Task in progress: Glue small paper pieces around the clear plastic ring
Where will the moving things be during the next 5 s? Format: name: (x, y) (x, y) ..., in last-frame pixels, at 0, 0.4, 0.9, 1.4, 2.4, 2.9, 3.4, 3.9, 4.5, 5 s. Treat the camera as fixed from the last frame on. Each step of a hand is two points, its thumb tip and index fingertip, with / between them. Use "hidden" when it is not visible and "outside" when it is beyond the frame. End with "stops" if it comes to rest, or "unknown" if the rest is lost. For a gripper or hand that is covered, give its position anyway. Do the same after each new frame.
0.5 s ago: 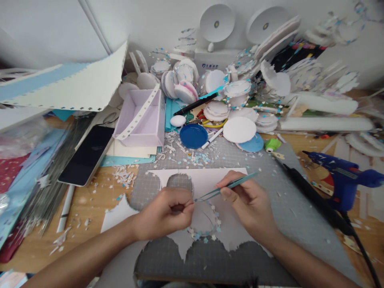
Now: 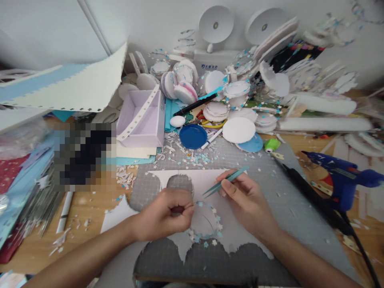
teal tweezers: (225, 182) (224, 184) (249, 163) (235, 165) (216, 169) (235, 174) (227, 189) (229, 187) (229, 187) (205, 232)
left hand: (188, 211)/(178, 218) (188, 210)/(178, 218) (189, 210)/(176, 218) (193, 207)/(179, 219) (178, 183)/(162, 201) (180, 185)/(183, 183) (185, 192)/(187, 189) (185, 191)/(188, 192) (188, 195)/(190, 195) (178, 190)/(158, 219)
right hand: (221, 182)/(218, 181) (221, 183)/(218, 182) (246, 164)/(248, 160) (218, 164)/(224, 166) (205, 169)/(207, 173) (222, 172)/(230, 176) (215, 191)/(223, 193) (219, 188)/(226, 187) (220, 187)/(228, 186) (192, 224)/(182, 236)

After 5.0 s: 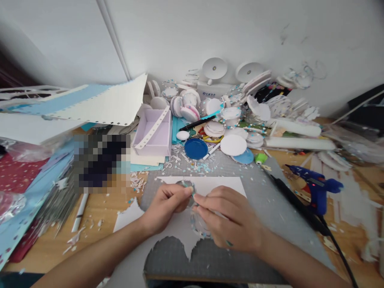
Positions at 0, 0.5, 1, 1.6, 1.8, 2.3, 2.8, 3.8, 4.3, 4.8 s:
teal tweezers: (213, 214) (190, 188) (183, 193) (176, 199) (171, 210) (176, 211) (178, 218) (180, 222) (182, 220) (187, 219)
blue hot glue gun: (316, 183) (316, 183) (316, 183) (316, 183) (316, 183) (357, 172) (246, 179) (241, 182) (319, 175) (309, 174)
left hand: (191, 187)/(173, 211) (183, 177)/(167, 200) (184, 178)/(168, 199) (176, 173)/(178, 187) (183, 182)/(179, 198) (190, 188)/(184, 204) (194, 196)/(184, 210) (195, 201)/(180, 212) (193, 197)/(188, 214) (193, 191)/(195, 208)
right hand: (203, 211)/(197, 217) (200, 204)/(190, 192) (196, 196)/(187, 183) (280, 199)/(279, 196) unknown

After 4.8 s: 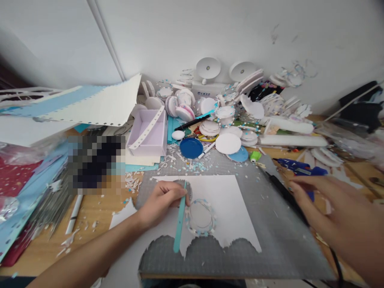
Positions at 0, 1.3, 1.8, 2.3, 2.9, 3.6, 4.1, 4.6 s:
teal tweezers: (181, 218) (224, 184) (221, 185) (220, 186) (217, 184) (214, 186) (214, 185) (230, 171)
left hand: (186, 191)/(189, 207) (192, 212)/(184, 218) (192, 212)/(184, 218) (191, 212)/(184, 217) (191, 212)/(184, 217) (191, 213)/(184, 218) (192, 212)/(184, 218) (194, 203)/(179, 212)

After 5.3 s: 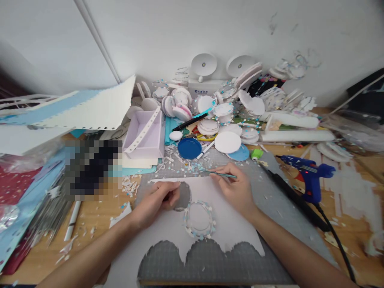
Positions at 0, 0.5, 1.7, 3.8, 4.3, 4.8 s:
teal tweezers: (221, 174) (226, 171) (222, 191) (172, 229) (169, 225) (173, 227)
blue hot glue gun: (309, 171) (309, 171) (309, 171) (309, 171) (308, 170) (267, 172)
left hand: (179, 181)/(170, 204) (180, 182)/(178, 200) (186, 194)/(191, 193) (179, 195)/(179, 216) (179, 191)/(179, 210) (187, 197)/(179, 217)
right hand: (213, 174)/(216, 177) (219, 172)/(226, 175) (216, 193)/(225, 193) unknown

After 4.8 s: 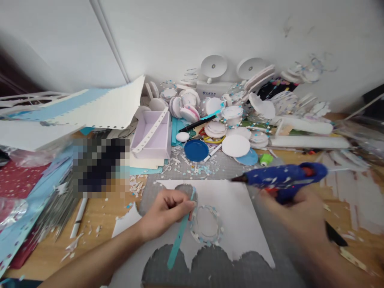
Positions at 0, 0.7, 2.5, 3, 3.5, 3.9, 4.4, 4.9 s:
teal tweezers: (181, 230) (186, 240) (184, 234) (185, 228) (265, 189) (244, 192) (234, 195) (234, 197)
blue hot glue gun: (283, 178) (250, 194) (326, 180) stops
left hand: (195, 200)/(187, 220) (200, 218)/(190, 240) (191, 201)/(192, 222) (186, 190)/(167, 210) (197, 206)/(184, 223) (202, 214)/(188, 227) stops
right hand: (261, 188)/(271, 191) (242, 204)/(253, 218) unknown

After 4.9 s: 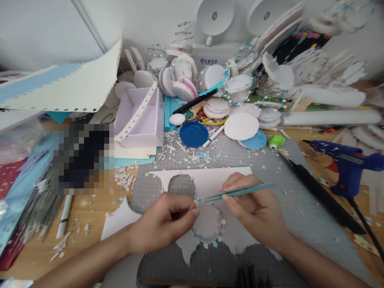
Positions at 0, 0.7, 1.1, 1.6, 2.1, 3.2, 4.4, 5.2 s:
teal tweezers: (239, 192) (237, 172) (237, 172) (239, 172) (238, 171) stops
left hand: (199, 211)/(182, 227) (185, 214)/(176, 210) (93, 155)/(71, 145) (76, 156)/(67, 145) (48, 151)/(74, 143) (36, 193)/(62, 181) (58, 179)/(80, 169) unknown
right hand: (224, 196)/(228, 197) (236, 172)/(235, 173) (239, 172)/(242, 177) (239, 174)/(241, 177) (238, 171)/(239, 172) stops

